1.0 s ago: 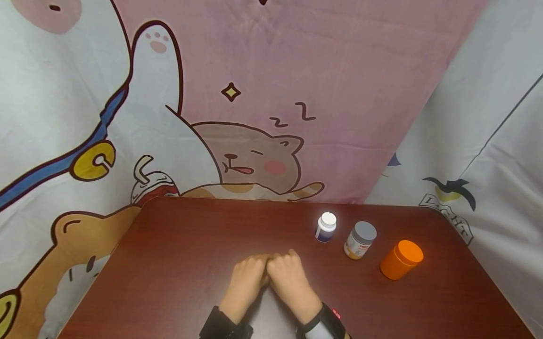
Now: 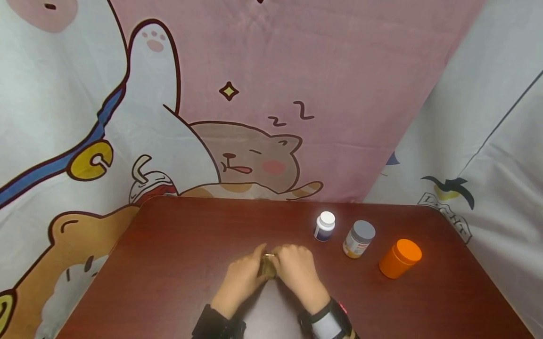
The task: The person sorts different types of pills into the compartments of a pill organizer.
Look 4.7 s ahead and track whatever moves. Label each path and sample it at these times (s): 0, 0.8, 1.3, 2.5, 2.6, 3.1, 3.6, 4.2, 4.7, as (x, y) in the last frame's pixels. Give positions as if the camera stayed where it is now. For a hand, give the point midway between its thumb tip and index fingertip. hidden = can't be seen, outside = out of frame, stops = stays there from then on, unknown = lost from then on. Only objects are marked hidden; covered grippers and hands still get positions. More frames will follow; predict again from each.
dark-labelled white pill bottle: (323, 229) (323, 229) (320, 229) (319, 238) (318, 241) (311, 272) (278, 314) (275, 316) (280, 316)
white bottle cap: (327, 218) (327, 218) (326, 218) (322, 226) (321, 229) (314, 262) (285, 304) stops
left hand: (266, 265) (265, 263) (266, 264) (265, 266) (265, 266) (278, 281) (294, 312) (287, 317) (290, 319)
right hand: (270, 260) (288, 239) (317, 224) (321, 227) (321, 230) (312, 262) (282, 307) (275, 314) (276, 315)

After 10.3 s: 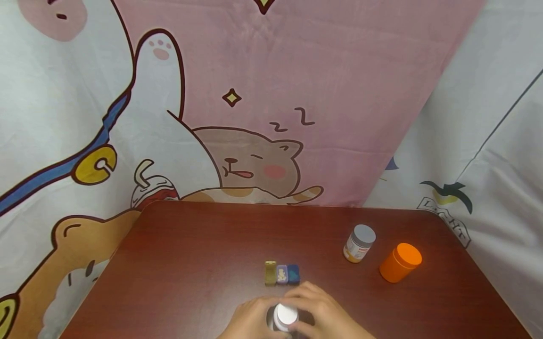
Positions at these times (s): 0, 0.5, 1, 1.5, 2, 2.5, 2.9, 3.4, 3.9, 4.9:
white bottle cap: (287, 314) (286, 313) (287, 312) (287, 312) (287, 313) (287, 313) (288, 312) (321, 307) (349, 305) (349, 307)
right hand: (281, 319) (280, 317) (279, 317) (280, 320) (278, 319) (281, 317) (281, 313) (316, 314) (348, 312) (351, 317)

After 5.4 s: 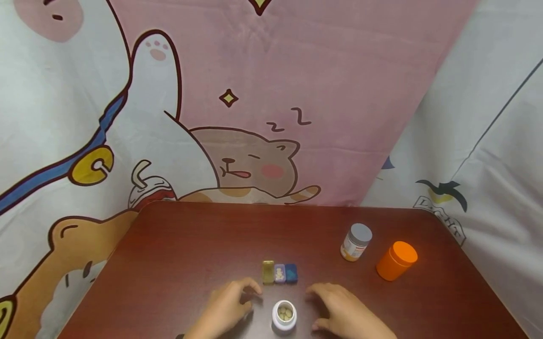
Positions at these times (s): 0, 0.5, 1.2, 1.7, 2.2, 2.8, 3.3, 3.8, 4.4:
dark-labelled white pill bottle: (284, 318) (283, 318) (284, 311) (290, 272) (285, 268) (283, 267) (280, 268) stops
three-compartment pill organizer: (280, 273) (280, 273) (280, 273) (270, 272) (269, 272) stops
left hand: (256, 305) (252, 284) (264, 278) (267, 273) (266, 272) (264, 274) stops
right hand: (308, 318) (279, 322) (281, 318) (287, 277) (286, 269) (285, 267) stops

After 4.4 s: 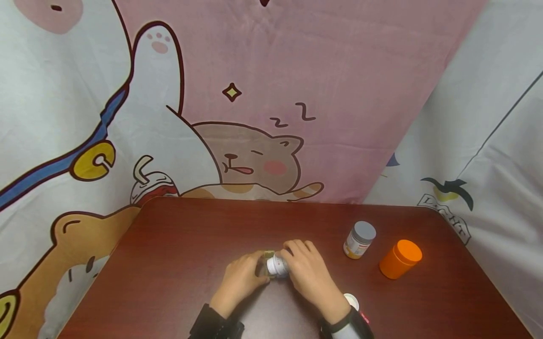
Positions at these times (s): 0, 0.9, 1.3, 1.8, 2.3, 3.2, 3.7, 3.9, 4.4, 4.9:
dark-labelled white pill bottle: (281, 266) (279, 266) (279, 265) (279, 265) (280, 265) (289, 278) (293, 307) (291, 310) (286, 314) (284, 315)
three-compartment pill organizer: (268, 270) (267, 269) (267, 268) (267, 268) (268, 271) (271, 266) (281, 269) stops
left hand: (265, 272) (265, 271) (265, 271) (265, 271) (266, 270) (266, 270) (266, 270) (266, 271) (265, 271) (253, 280)
right hand: (285, 262) (284, 262) (284, 263) (283, 263) (285, 262) (287, 284) (288, 314) (287, 317) (283, 320) (281, 320)

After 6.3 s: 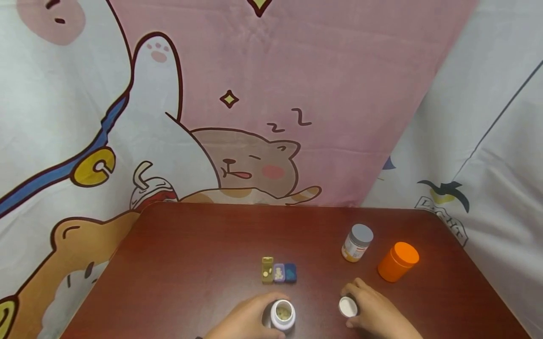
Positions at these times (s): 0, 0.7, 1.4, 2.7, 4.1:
white bottle cap: (348, 306) (331, 289) (286, 306) (284, 310) (284, 310)
right hand: (345, 318) (328, 294) (284, 311) (281, 320) (285, 311)

